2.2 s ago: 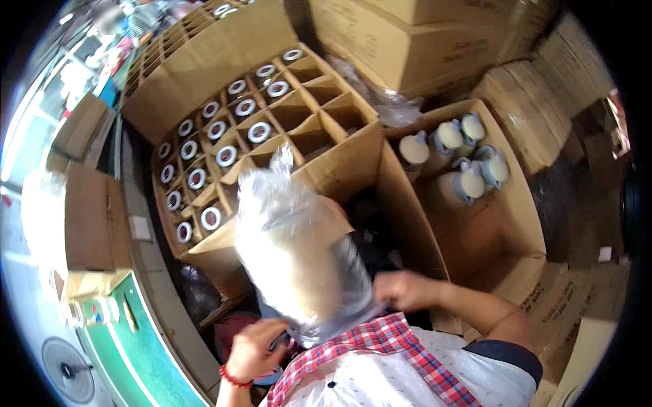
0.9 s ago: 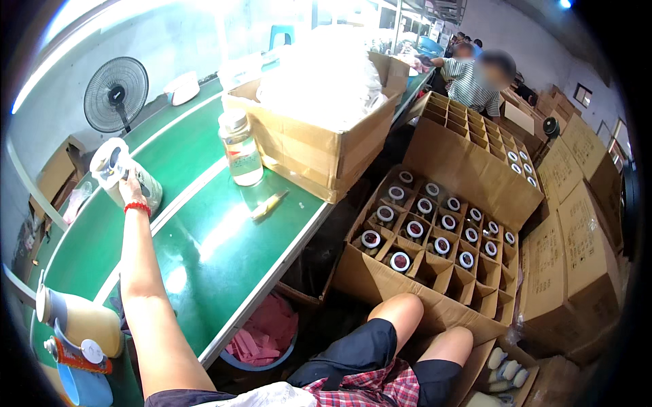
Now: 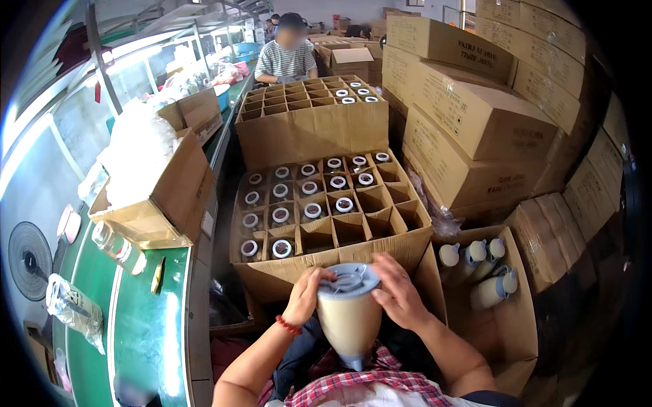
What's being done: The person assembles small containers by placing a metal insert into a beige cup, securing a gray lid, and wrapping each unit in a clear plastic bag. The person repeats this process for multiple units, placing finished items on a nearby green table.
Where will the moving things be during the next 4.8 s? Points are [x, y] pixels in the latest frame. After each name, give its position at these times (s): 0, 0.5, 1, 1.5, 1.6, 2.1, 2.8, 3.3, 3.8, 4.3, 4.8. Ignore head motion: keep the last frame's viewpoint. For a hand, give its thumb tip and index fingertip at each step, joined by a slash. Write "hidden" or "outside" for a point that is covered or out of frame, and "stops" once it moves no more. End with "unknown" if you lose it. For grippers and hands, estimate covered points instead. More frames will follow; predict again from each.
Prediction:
beige flask body with gray handle: [349, 319] [354, 304] [341, 298] [353, 304] [359, 301] [351, 298] stops
round gray screw lid: [348, 279] [353, 272] [339, 275] [350, 270] [359, 268] [346, 270] [294, 230] [287, 232] [292, 205] [277, 219] [277, 222]
silver flask insert with white ring: [365, 180] [365, 180] [365, 180] [365, 180] [365, 180] [365, 180] [365, 180] [363, 180] [349, 154] [323, 208] [336, 234]
left hand: [318, 271]/[332, 280] [327, 266]/[341, 268] [425, 317]/[435, 277] [316, 256]/[336, 254] [345, 273]/[349, 246] [294, 232]/[308, 225] [290, 239]/[304, 238] [305, 236]/[324, 234] [310, 202]/[324, 205] [293, 216]/[320, 205] [297, 222]/[321, 220]
right hand: [375, 290]/[377, 266] [374, 253]/[351, 256] [313, 252]/[298, 259] [361, 242]/[346, 249] [357, 242]/[341, 250] [368, 220]/[351, 230] [378, 184]/[381, 178] [367, 189]/[367, 186] [362, 162]/[364, 157] [344, 243]/[328, 226] [346, 200]/[341, 205]

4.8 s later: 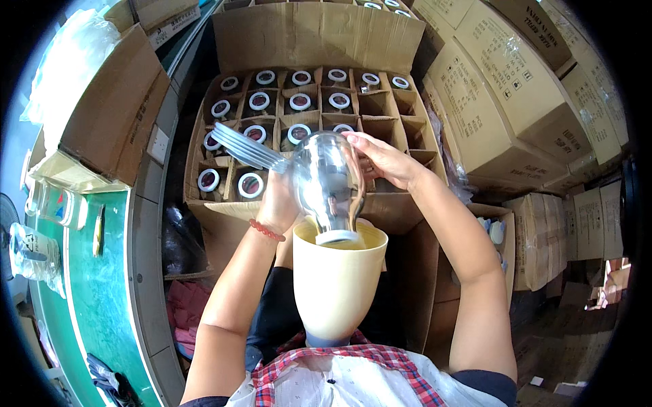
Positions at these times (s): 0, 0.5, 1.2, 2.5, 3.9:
round gray screw lid: [248, 149] [242, 158] [249, 178] [252, 177] [265, 171]
silver flask insert with white ring: [329, 183] [334, 215] [332, 229] [337, 224] [338, 233]
left hand: [274, 153]/[310, 152] [259, 178]/[279, 171] [236, 210]/[238, 188] [236, 210]/[239, 186] [252, 202]/[250, 180]
right hand: [353, 137]/[342, 137] [360, 223]/[337, 190] [357, 262]/[345, 237] [361, 257]/[327, 236] [355, 258]/[326, 233]

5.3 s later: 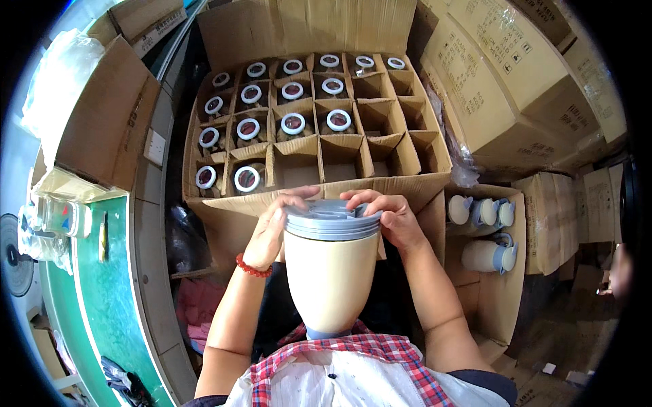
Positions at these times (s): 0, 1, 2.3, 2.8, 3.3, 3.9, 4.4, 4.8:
beige flask body with gray handle: [330, 279] [335, 275] [330, 281] [333, 282] [334, 287] [340, 287] [356, 287] [335, 286]
round gray screw lid: [332, 217] [334, 219] [330, 222] [336, 225] [336, 235] [340, 229] [345, 228] [336, 228]
left hand: [279, 208]/[308, 210] [281, 216]/[301, 222] [276, 199]/[305, 216] [291, 223]/[311, 224] [282, 231]/[303, 239] [312, 242]/[320, 238] [351, 255]/[354, 246] [315, 246]/[322, 240]
right hand: [383, 218]/[363, 216] [382, 219]/[366, 217] [353, 172]/[323, 185] [344, 173]/[312, 202] [359, 186]/[327, 214] [381, 243]/[362, 241] [393, 235]/[379, 238] [353, 188]/[326, 199]

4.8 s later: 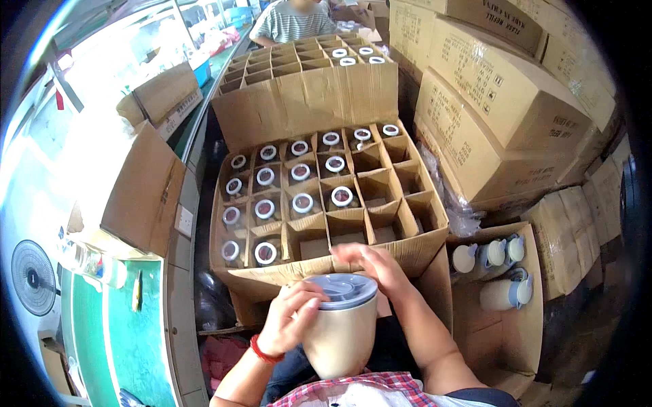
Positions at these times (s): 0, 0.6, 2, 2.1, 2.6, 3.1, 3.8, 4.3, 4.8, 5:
beige flask body with gray handle: [339, 336] [342, 338] [346, 333] [355, 338] [338, 338] [341, 341] [343, 340] [336, 377] [337, 383] [342, 379]
round gray screw lid: [340, 290] [344, 289] [348, 288] [364, 287] [339, 296] [348, 302] [349, 302] [344, 348] [365, 373] [369, 362]
left hand: [321, 304]/[328, 300] [299, 286]/[315, 296] [311, 285]/[324, 292] [363, 305]/[364, 296] [296, 286]/[308, 295] [315, 309]/[325, 311] [324, 308]/[333, 308] [324, 291]/[337, 291] [321, 322]/[333, 325] [318, 322]/[323, 329]
right hand: [355, 257]/[334, 267] [371, 286]/[362, 278] [368, 268]/[354, 277] [353, 255]/[336, 267] [375, 283]/[362, 280] [346, 271]/[329, 281] [331, 267]/[315, 278] [342, 348]/[341, 327] outside/[336, 354] [370, 394]/[347, 343]

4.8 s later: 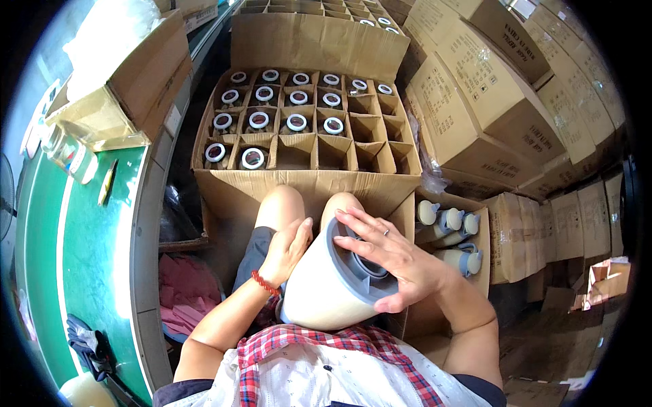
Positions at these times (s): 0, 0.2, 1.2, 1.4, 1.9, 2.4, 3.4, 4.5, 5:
beige flask body with gray handle: [324, 287] [327, 285] [348, 274] [350, 281] [350, 285] [348, 282] [321, 230] stops
round gray screw lid: [367, 260] [368, 254] [395, 264] [398, 275] [396, 280] [391, 276] [332, 181] stops
bunch of clear plastic bags: [429, 171] [429, 171] [429, 171] [429, 171] [429, 171] [429, 171] [426, 169] [420, 165] [440, 164]
left hand: [306, 222]/[313, 232] [302, 223]/[301, 236] [330, 309]/[321, 294] [324, 295]/[316, 288] [323, 287]/[316, 283] [321, 293]/[307, 289] [292, 132]/[292, 140] [381, 159]/[374, 153] [382, 135]/[380, 138]
right hand: [370, 305]/[342, 235] [370, 289]/[349, 228] [387, 259]/[393, 266] [400, 277]/[399, 268] [393, 292]/[401, 276] [384, 280]/[394, 276] [451, 167]/[446, 173] [416, 176]/[417, 173] [419, 147]/[421, 143]

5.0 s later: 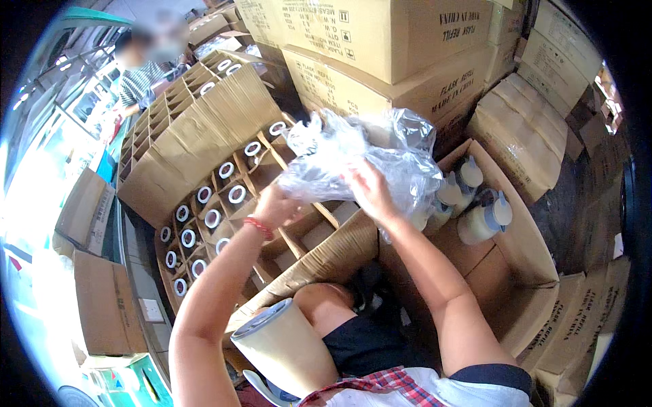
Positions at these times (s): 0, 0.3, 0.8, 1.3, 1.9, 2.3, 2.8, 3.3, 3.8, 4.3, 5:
beige flask body with gray handle: [288, 353] [288, 353] [288, 353] [288, 353] [304, 355] [291, 342] outside outside outside stops
clear plastic bag: [318, 175] [264, 214] [248, 265] [254, 291] [303, 347] [288, 335] outside outside stops
beige flask with gray lid: [483, 221] [483, 221] [483, 221] [483, 221] [483, 221] [488, 217] [477, 242] [402, 294] [259, 351] [294, 382] [291, 357]
left hand: [298, 196]/[300, 200] [238, 220]/[242, 224] [221, 303]/[218, 294] [252, 353]/[253, 349] outside [295, 399]/[292, 386] outside outside [194, 383]/[184, 354] [242, 370]/[263, 326] [237, 354]/[252, 316]
right hand: [344, 173]/[345, 164] [344, 191]/[352, 168] [274, 268]/[266, 265] [320, 300]/[312, 298] [389, 372]/[385, 369] [493, 200]/[505, 182] [450, 195]/[457, 171] [447, 203]/[453, 178] [345, 337]/[333, 330] [274, 380]/[263, 352] [288, 274]/[270, 289]

